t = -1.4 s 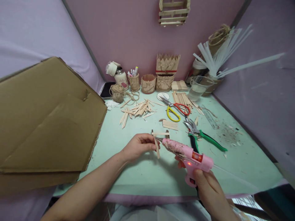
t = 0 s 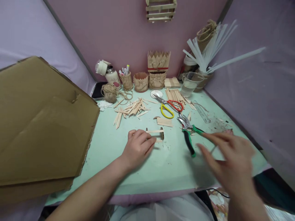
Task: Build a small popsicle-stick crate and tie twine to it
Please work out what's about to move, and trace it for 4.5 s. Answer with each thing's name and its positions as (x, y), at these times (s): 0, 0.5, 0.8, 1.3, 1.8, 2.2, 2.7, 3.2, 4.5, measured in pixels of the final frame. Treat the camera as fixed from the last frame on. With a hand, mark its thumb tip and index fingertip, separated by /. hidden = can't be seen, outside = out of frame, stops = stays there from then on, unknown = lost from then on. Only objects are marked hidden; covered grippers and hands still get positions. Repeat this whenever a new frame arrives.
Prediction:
short popsicle stick slat: (157, 141) (155, 141) (154, 137) (154, 136) stops
left hand: (153, 141)/(156, 141) (152, 142)/(157, 134) (151, 143)/(147, 123) (150, 138)/(148, 125) (148, 136)/(148, 127) (148, 136)/(149, 128) (148, 136)/(149, 128) (147, 135)/(149, 128) (147, 133)/(148, 129)
right hand: (199, 143)/(202, 135) (159, 142)/(157, 142) (162, 136)/(160, 137) (161, 134)/(159, 135) (160, 134)/(158, 135) (160, 135)/(159, 134) (161, 135)/(161, 132) (165, 135)/(165, 131) (165, 134)/(163, 132)

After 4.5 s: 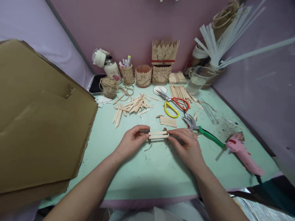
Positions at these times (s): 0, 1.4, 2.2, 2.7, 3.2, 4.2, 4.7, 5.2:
left hand: (149, 135)/(150, 129) (148, 133)/(150, 129) (152, 143)/(153, 130) (152, 140)/(153, 130) (152, 138)/(153, 130) (153, 144)/(153, 129) (154, 144)/(153, 128) (152, 137)/(152, 129)
right hand: (169, 136)/(167, 133) (172, 134)/(170, 132) (170, 136)/(170, 140) (171, 135)/(170, 139) (171, 136)/(170, 140) (168, 140)/(165, 128) (167, 140)/(166, 127) (171, 134)/(169, 128)

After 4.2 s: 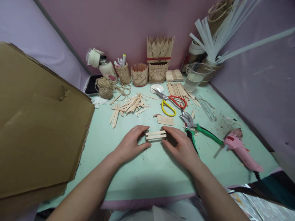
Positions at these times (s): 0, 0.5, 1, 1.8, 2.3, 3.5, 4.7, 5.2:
short popsicle stick slat: (156, 137) (156, 137) (156, 137) (156, 138) (156, 137) (156, 131) (156, 140) (152, 139)
left hand: (150, 143)/(150, 128) (151, 144)/(150, 127) (149, 137)/(149, 128) (148, 136)/(149, 130) (149, 137)/(149, 129) (150, 141)/(149, 128) (151, 145)/(151, 129) (151, 145)/(151, 132)
right hand: (165, 139)/(161, 128) (164, 139)/(163, 126) (168, 133)/(166, 127) (166, 134)/(164, 128) (166, 134)/(165, 128) (163, 139)/(163, 125) (163, 141)/(162, 136) (154, 139)/(153, 140)

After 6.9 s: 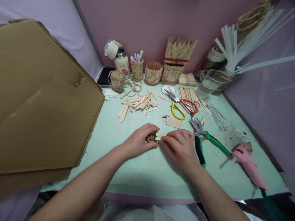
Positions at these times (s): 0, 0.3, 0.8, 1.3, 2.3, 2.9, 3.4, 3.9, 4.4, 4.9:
short popsicle stick slat: (160, 139) (160, 138) (165, 140) stops
left hand: (159, 145)/(160, 132) (159, 140)/(161, 132) (158, 139)/(160, 131) (158, 138)/(159, 131) (159, 137)/(159, 131) (158, 138)/(159, 130) (159, 138)/(160, 129) (158, 142)/(160, 129) (159, 139)/(161, 130) (160, 139)/(161, 130)
right hand: (163, 139)/(162, 139) (163, 139)/(162, 139) (168, 142)/(171, 133) (171, 142)/(177, 144) (174, 141)/(177, 148) (174, 141)/(177, 148) (175, 143)/(178, 137) (178, 140)/(176, 134) (176, 138)/(173, 132) (176, 138)/(173, 132)

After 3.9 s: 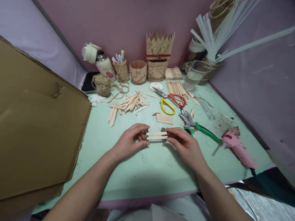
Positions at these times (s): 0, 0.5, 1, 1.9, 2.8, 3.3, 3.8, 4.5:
short popsicle stick slat: (157, 138) (157, 138) (157, 138) (151, 140) (151, 140) (151, 140) (158, 138) (158, 138)
right hand: (168, 137)/(165, 131) (166, 135)/(163, 129) (166, 135)/(163, 129) (154, 139)/(153, 140) (153, 140)/(153, 140) (153, 139)/(152, 140) (173, 136)/(171, 135) (163, 139)/(168, 141)

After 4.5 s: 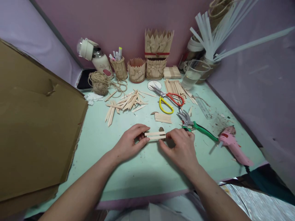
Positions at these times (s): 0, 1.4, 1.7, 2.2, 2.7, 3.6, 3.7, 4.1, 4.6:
left hand: (148, 138)/(151, 130) (148, 138)/(151, 130) (149, 138)/(151, 130) (149, 139)/(151, 130) (149, 138)/(151, 130) (152, 149)/(148, 123) (152, 149)/(148, 124) (148, 138)/(147, 125) (147, 137)/(147, 126)
right hand: (162, 138)/(167, 141) (164, 136)/(166, 142) (164, 136)/(166, 142) (162, 139)/(167, 141) (165, 134)/(168, 139) (164, 142)/(166, 126) (164, 143)/(163, 124) (166, 136)/(165, 124) (171, 132)/(165, 127)

